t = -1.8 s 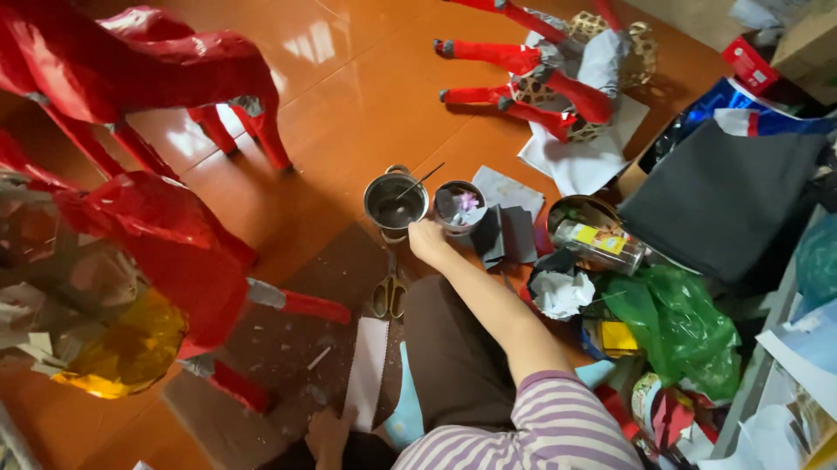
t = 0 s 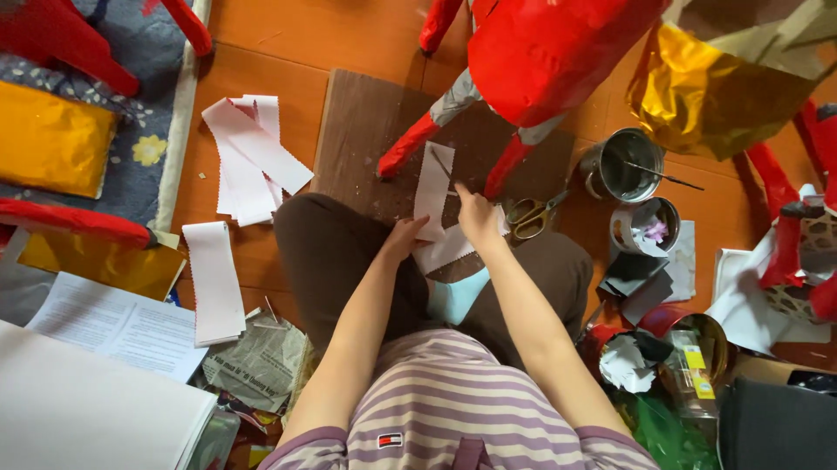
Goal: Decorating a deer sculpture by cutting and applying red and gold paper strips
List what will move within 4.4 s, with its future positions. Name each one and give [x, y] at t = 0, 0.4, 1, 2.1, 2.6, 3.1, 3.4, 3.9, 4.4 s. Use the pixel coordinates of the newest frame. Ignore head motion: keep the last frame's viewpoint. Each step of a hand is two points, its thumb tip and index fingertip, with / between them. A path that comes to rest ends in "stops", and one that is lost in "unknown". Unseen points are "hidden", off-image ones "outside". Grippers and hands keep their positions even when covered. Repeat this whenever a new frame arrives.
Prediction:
thin glue stick applicator: [447, 174] [456, 251] [604, 204] [604, 186] stops
red paper strip with white back and serrated edge: [433, 189] [431, 192] [437, 194] [439, 195] [457, 226] [521, 167] [559, 119] [682, 56] [802, 68]
left hand: [432, 213]/[419, 218] [441, 245]/[430, 224] [443, 248]/[436, 224] [424, 230]/[426, 218] [442, 248]/[455, 211] [492, 218]/[548, 242] [537, 102]/[557, 85] outside outside
right hand: [469, 206]/[458, 186] [473, 281]/[464, 267] [591, 248]/[598, 233] [601, 301]/[585, 307] [477, 226]/[473, 200] [587, 166]/[544, 130] [671, 123]/[616, 81] [772, 79]/[756, 13] outside

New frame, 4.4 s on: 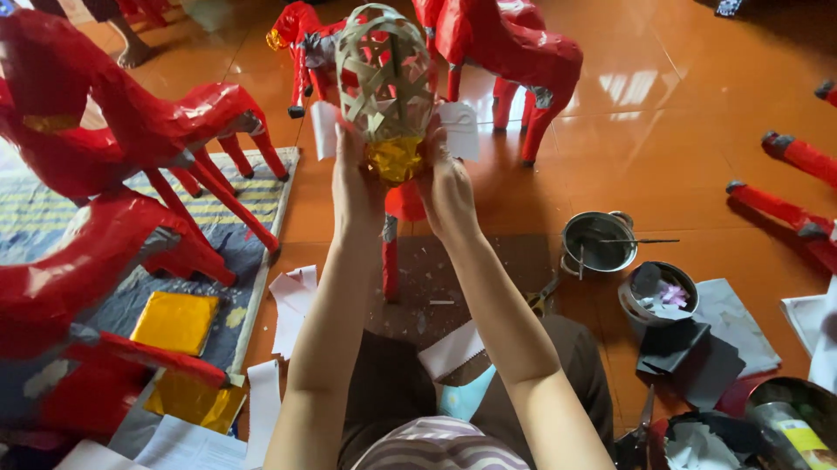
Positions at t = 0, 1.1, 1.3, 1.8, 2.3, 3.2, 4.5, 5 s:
red paper strip with white back and serrated edge: [395, 131] [319, 127] [320, 126] [320, 125] [349, 110] hidden hidden hidden
left hand: [349, 121]/[367, 120] [376, 141]/[310, 95] [378, 140]/[363, 124] [373, 135]/[365, 163] [326, 135]/[325, 97] [337, 113]/[316, 63] [331, 158]/[324, 136] [378, 177]/[374, 183]
right hand: [440, 121]/[419, 111] [403, 135]/[420, 93] [396, 133]/[416, 98] [374, 113]/[401, 65] [377, 88]/[382, 60] [370, 86]/[373, 58] unknown

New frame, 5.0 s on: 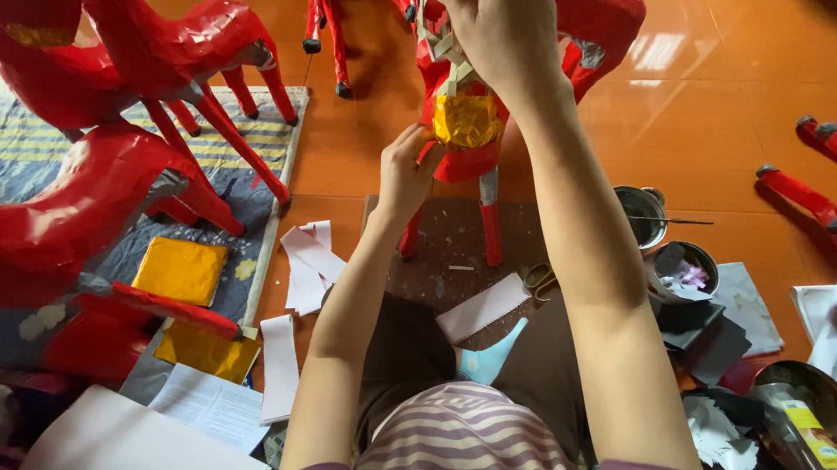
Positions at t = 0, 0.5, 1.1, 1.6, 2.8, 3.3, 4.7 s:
red paper deer sculpture with woven bamboo head and gold muzzle: [464, 124] [464, 124] [464, 124] [451, 118] [459, 132] [451, 116] [386, 223]
left hand: [446, 142]/[439, 148] [445, 163]/[445, 148] [358, 280]/[360, 276] [358, 283]/[359, 277] [368, 279]/[367, 277] [362, 271]/[349, 266] [455, 331]/[452, 326]

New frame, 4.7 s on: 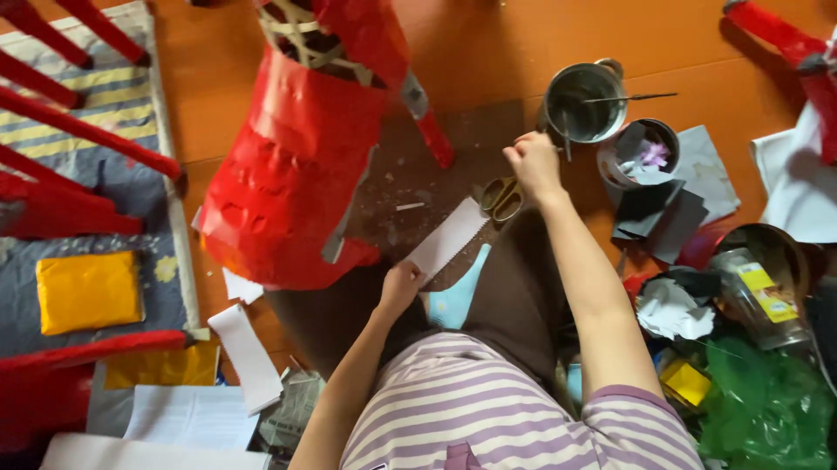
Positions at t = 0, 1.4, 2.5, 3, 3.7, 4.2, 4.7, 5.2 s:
thin glue stick applicator: [566, 136] [526, 164] [426, 295] [449, 290] [402, 215] [397, 216] [553, 194] [615, 125]
red paper strip with white back and serrated edge: [445, 242] [428, 235] [420, 232] [418, 231] [416, 235] [413, 231] [412, 232] [430, 245]
left hand: [420, 277]/[416, 271] [419, 253]/[414, 247] [418, 261]/[419, 264] [417, 255]/[415, 260] [422, 262]/[422, 260] [408, 281]/[420, 265] [412, 278]/[415, 267] [418, 261]/[426, 249]
right hand: [505, 151]/[512, 157] [541, 204]/[533, 200] [466, 319]/[458, 307] [482, 315]/[477, 304] [430, 240]/[416, 227] [427, 240]/[419, 237] [542, 205]/[540, 200] [510, 200]/[494, 186]

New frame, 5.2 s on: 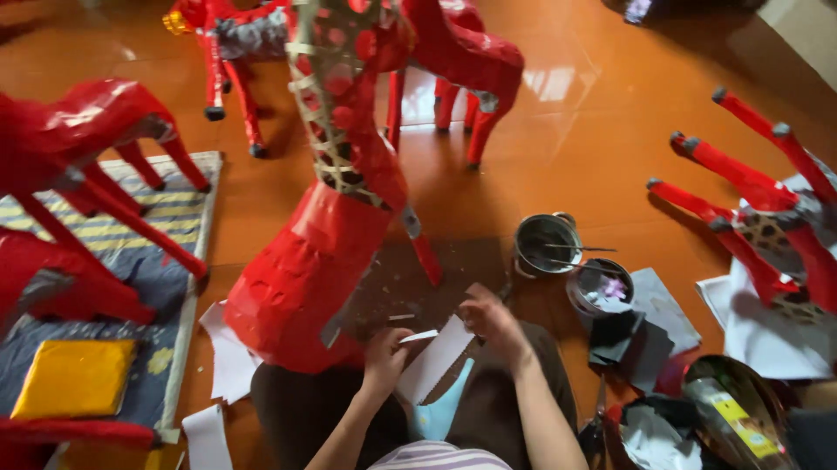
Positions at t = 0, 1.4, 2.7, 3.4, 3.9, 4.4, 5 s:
red paper strip with white back and serrated edge: [418, 337] [356, 202] [355, 204] [357, 206] [360, 203] [358, 202] [351, 192]
left hand: [407, 347]/[414, 336] [319, 147]/[328, 157] [335, 157]/[338, 167] [337, 168]/[332, 175] [319, 150]/[327, 170] [323, 142]/[339, 182] [308, 147]/[340, 168]
right hand: [487, 300]/[474, 290] [396, 194]/[401, 209] [395, 206]/[402, 218] [392, 206]/[399, 216] [414, 218]/[414, 203] [397, 232]/[404, 204] [411, 223]/[415, 197]

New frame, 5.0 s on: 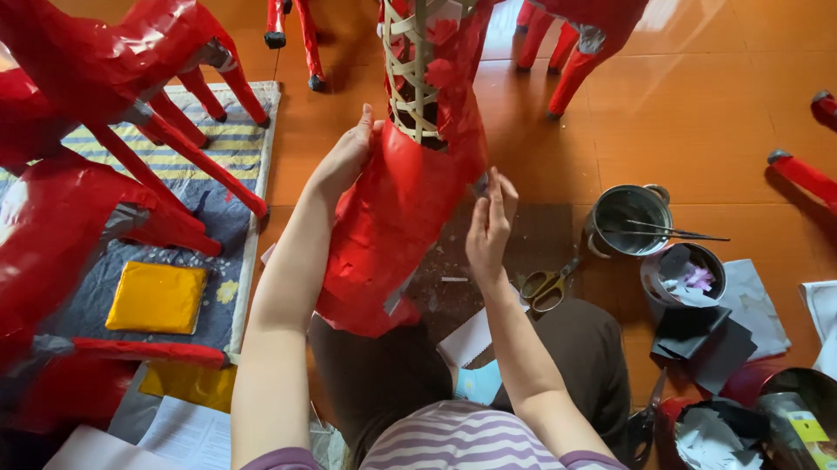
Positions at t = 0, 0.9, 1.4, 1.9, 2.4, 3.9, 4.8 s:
left hand: [374, 103]/[409, 129] [290, 163]/[320, 161] [453, 358]/[457, 357] [443, 361]/[449, 354] [284, 375]/[277, 372] [274, 276]/[275, 267] [265, 287]/[268, 283]
right hand: [485, 201]/[493, 171] [518, 310]/[518, 299] [480, 318]/[490, 330] [491, 328]/[498, 335] [487, 337]/[490, 334] [487, 336]/[495, 341] [480, 323]/[490, 328]

